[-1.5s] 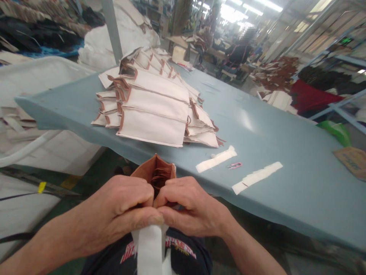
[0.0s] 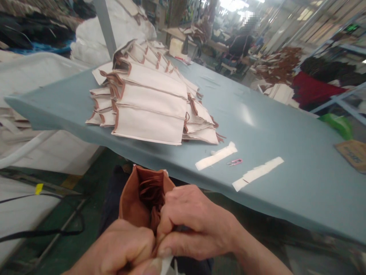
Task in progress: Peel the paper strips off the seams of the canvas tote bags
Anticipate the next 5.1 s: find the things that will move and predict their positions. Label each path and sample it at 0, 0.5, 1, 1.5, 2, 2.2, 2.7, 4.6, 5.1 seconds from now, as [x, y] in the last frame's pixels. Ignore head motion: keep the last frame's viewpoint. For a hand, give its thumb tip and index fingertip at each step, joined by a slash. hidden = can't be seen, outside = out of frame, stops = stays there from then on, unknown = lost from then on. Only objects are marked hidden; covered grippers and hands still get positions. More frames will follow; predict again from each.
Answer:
cream canvas tote bag with brown lining: [148, 218] [149, 224] [162, 219] [171, 213] [168, 221] [166, 223] [154, 226] [162, 235] [163, 239]
right hand: outside/[163, 248] [164, 226]/[165, 204] [169, 200]/[192, 197] [173, 181]/[199, 180] [169, 194]/[186, 191] [166, 197]/[184, 194] [164, 201]/[176, 199] [176, 204]/[184, 211] [174, 207]/[187, 217]

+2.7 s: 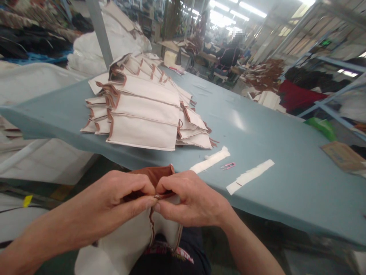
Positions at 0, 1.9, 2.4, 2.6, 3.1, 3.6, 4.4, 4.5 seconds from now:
cream canvas tote bag with brown lining: [146, 231] [153, 238] [153, 243] [160, 250] [158, 241] [147, 239] [141, 235] [140, 235]
right hand: [156, 206]/[168, 203] [166, 208]/[174, 214] [165, 211]/[177, 219] [152, 246]/[176, 239] [143, 244]/[177, 223] [157, 216]/[173, 225] [150, 198]/[166, 209] [148, 200]/[166, 210]

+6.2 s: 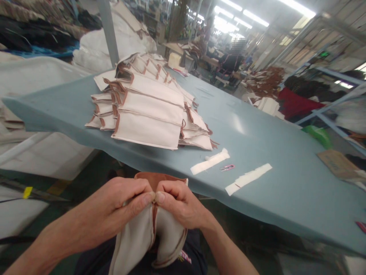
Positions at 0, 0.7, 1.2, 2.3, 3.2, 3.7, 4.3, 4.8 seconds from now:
cream canvas tote bag with brown lining: [150, 225] [151, 224] [151, 226] [162, 223] [160, 217] [162, 215] [167, 211] [165, 214]
left hand: [154, 190]/[137, 214] [157, 194]/[139, 212] [154, 198]/[139, 216] [147, 221]/[131, 244] [137, 194]/[140, 193] [157, 190]/[147, 207] [157, 186]/[153, 203] [159, 191]/[148, 207]
right hand: [145, 202]/[165, 207] [148, 193]/[166, 203] [149, 197]/[167, 205] [161, 199]/[167, 208] [150, 198]/[166, 203] [151, 194]/[162, 186] [156, 192]/[169, 192] [153, 195]/[165, 193]

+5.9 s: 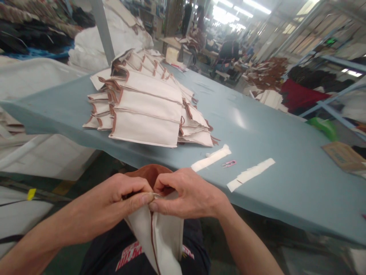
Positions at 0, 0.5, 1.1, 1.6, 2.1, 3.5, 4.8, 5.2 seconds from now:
cream canvas tote bag with brown lining: [157, 223] [157, 223] [160, 224] [167, 219] [165, 223] [167, 229] [157, 212] [154, 212]
left hand: [155, 194]/[139, 216] [142, 195]/[147, 208] [147, 201]/[150, 213] [141, 211]/[161, 198] [148, 202]/[159, 204] [174, 198]/[156, 214] [154, 185]/[138, 203] [155, 185]/[134, 202]
right hand: [148, 207]/[166, 199] [156, 201]/[169, 200] [143, 224]/[165, 207] [163, 198]/[167, 204] [153, 210]/[170, 209] [148, 222]/[170, 220] [153, 203]/[166, 196] [144, 193]/[157, 195]

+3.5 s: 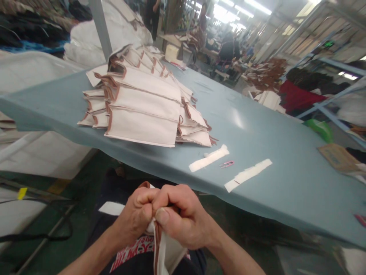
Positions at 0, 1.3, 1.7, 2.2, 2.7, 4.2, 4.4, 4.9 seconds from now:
cream canvas tote bag with brown lining: [162, 233] [153, 215] [149, 215] [150, 219] [152, 219] [162, 202] [158, 205] [147, 212]
left hand: [170, 200]/[152, 216] [150, 187]/[134, 204] [150, 187]/[129, 203] [149, 198]/[122, 212] [151, 192]/[132, 213] [151, 174]/[141, 190] [150, 164]/[136, 184] [137, 171]/[120, 196]
right hand: [142, 227]/[165, 224] [148, 207]/[162, 198] [139, 195]/[154, 197] [140, 204]/[154, 200] [152, 185]/[162, 187] [151, 181]/[167, 179] [138, 187]/[161, 183] [145, 184]/[162, 189]

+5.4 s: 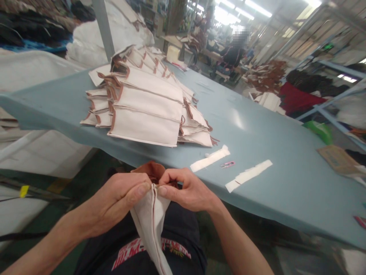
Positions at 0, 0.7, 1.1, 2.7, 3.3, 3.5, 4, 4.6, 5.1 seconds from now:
cream canvas tote bag with brown lining: [151, 211] [148, 218] [145, 221] [144, 222] [138, 227] [135, 231] [129, 235] [112, 257] [116, 257]
left hand: [147, 184]/[138, 205] [151, 200]/[143, 213] [151, 205]/[134, 215] unknown
right hand: [146, 197]/[164, 195] [144, 205]/[162, 198] [130, 215]/[158, 203] [144, 200]/[157, 204] [141, 205]/[152, 207] [140, 209]/[152, 211] [133, 212]/[144, 214] [120, 223]/[137, 233] [128, 231]/[132, 236]

